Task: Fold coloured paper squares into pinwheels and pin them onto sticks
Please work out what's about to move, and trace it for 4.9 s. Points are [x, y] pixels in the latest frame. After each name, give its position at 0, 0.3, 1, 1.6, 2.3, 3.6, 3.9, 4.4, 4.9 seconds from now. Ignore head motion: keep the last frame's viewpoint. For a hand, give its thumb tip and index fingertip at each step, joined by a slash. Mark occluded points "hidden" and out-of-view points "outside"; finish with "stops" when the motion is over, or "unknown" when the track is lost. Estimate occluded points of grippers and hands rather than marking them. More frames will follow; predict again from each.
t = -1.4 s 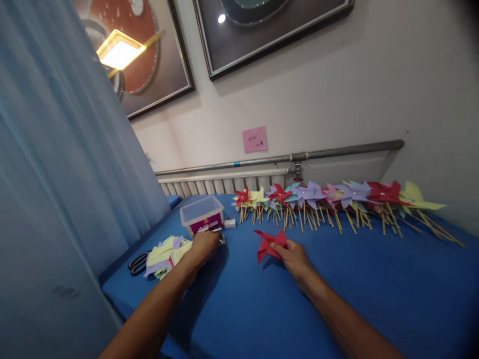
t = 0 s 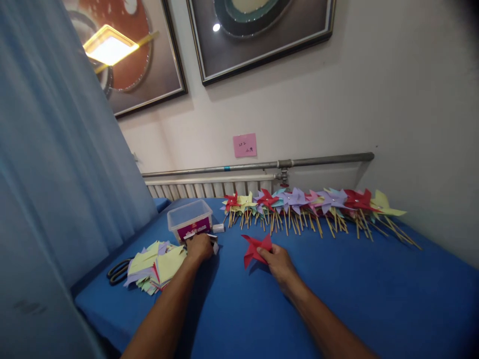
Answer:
small open pin box: [213, 242] [212, 242] [201, 239] stops
left hand: [211, 246]/[211, 247] [205, 241]/[206, 241] [221, 241]/[220, 243] [225, 254]/[229, 256] [226, 251]/[229, 252] [226, 255]/[229, 257] [228, 257]/[231, 261] [229, 257]/[232, 261] [228, 254]/[229, 256]

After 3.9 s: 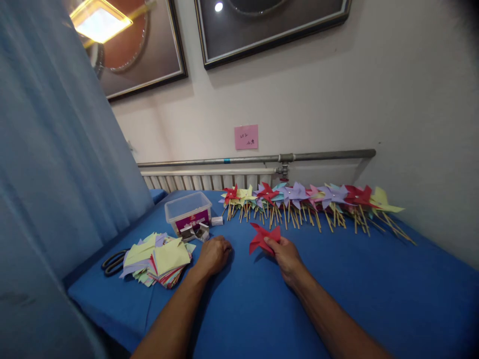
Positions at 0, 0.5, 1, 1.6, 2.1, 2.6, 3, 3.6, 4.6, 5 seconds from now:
left hand: [228, 249]/[230, 253] [228, 249]/[231, 253] [228, 247]/[228, 248] [264, 235]/[259, 237] [258, 237]/[258, 241] [259, 239]/[257, 241] [258, 240]/[256, 241] [256, 240]/[254, 242] [261, 243]/[258, 241] [259, 244]/[259, 243]

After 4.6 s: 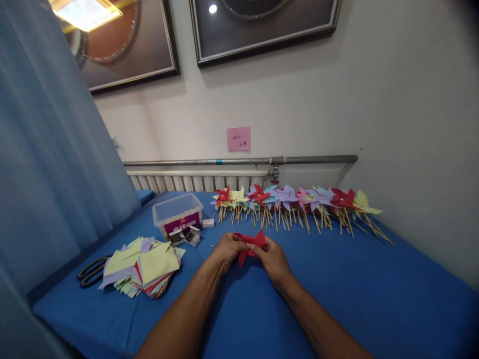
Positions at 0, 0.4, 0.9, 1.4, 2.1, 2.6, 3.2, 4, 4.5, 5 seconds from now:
left hand: [253, 246]/[250, 244] [251, 247]/[251, 247] [254, 247]/[254, 247] [254, 248]/[253, 248] [253, 248]/[249, 246] [203, 235]/[201, 238] [208, 242]/[212, 243] unknown

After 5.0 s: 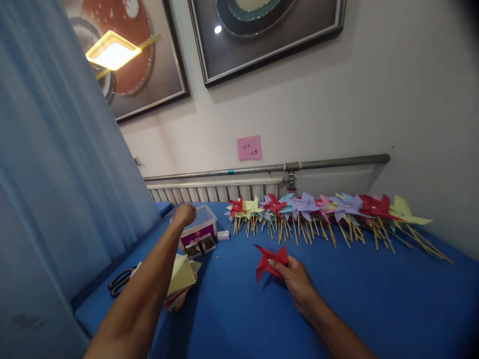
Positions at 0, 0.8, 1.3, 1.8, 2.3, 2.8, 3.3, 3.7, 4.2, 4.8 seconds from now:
thin wooden stick: hidden [253, 253] [260, 264] hidden hidden hidden hidden hidden hidden hidden
left hand: [203, 212]/[203, 217] [251, 257]/[253, 260] [264, 265]/[261, 271] [263, 265]/[262, 273] [265, 265]/[262, 274] [263, 267]/[264, 275] stops
right hand: [268, 258]/[268, 256] [269, 257]/[273, 256] [269, 257]/[273, 254] [269, 256]/[272, 255] [270, 257]/[273, 256] [271, 257]/[275, 256] stops

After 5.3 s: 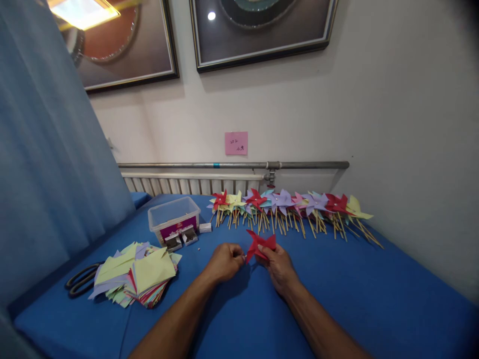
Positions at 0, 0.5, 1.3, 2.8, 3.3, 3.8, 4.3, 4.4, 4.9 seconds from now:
red paper pinwheel: [260, 246] [244, 228] [240, 221] [239, 219] [238, 216] [227, 213] [234, 199] stops
thin wooden stick: [245, 257] [236, 253] [242, 250] [241, 242] [239, 239] [227, 235] [229, 214] [230, 214] [232, 217]
small metal pin: hidden [244, 228] [240, 221] [239, 219] [238, 216] [227, 213] [234, 199] stops
left hand: [243, 258]/[245, 263] [240, 247]/[235, 250] [242, 236]/[236, 243] [244, 248]/[241, 252] [237, 246]/[237, 252] [225, 242]/[227, 250] [230, 218]/[231, 223] [232, 216]/[232, 221] [234, 234]/[235, 237]
right hand: [256, 244]/[260, 243] [260, 238]/[262, 242] [238, 260]/[242, 262] [242, 254]/[244, 261] [243, 259]/[241, 265] [237, 264]/[235, 268] [236, 265]/[234, 268] [236, 264]/[234, 268] [240, 258]/[238, 264]

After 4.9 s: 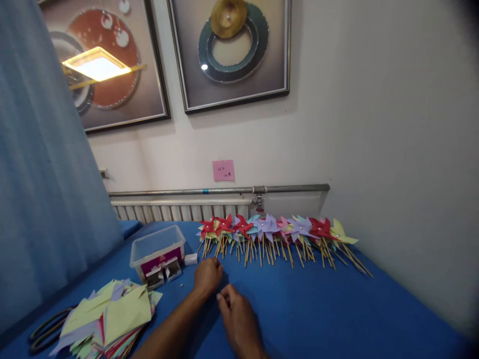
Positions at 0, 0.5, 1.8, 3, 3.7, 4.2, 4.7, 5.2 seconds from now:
pale yellow paper square: [127, 311] [127, 311] [177, 265] [230, 281] [229, 288] [232, 291] [234, 293] [229, 290]
left hand: [219, 266]/[219, 270] [214, 316]/[216, 319] [177, 268]/[180, 273] [225, 279]/[221, 282] [223, 277]/[219, 279] [217, 287]/[227, 289] [221, 290]/[231, 289] [227, 289]/[225, 290]
right hand: [220, 296]/[218, 304] [220, 292]/[219, 301] [219, 289]/[220, 297] [232, 280]/[230, 279] [231, 282]/[228, 281] [230, 283]/[228, 282] [230, 285]/[231, 281] [229, 288]/[230, 290]

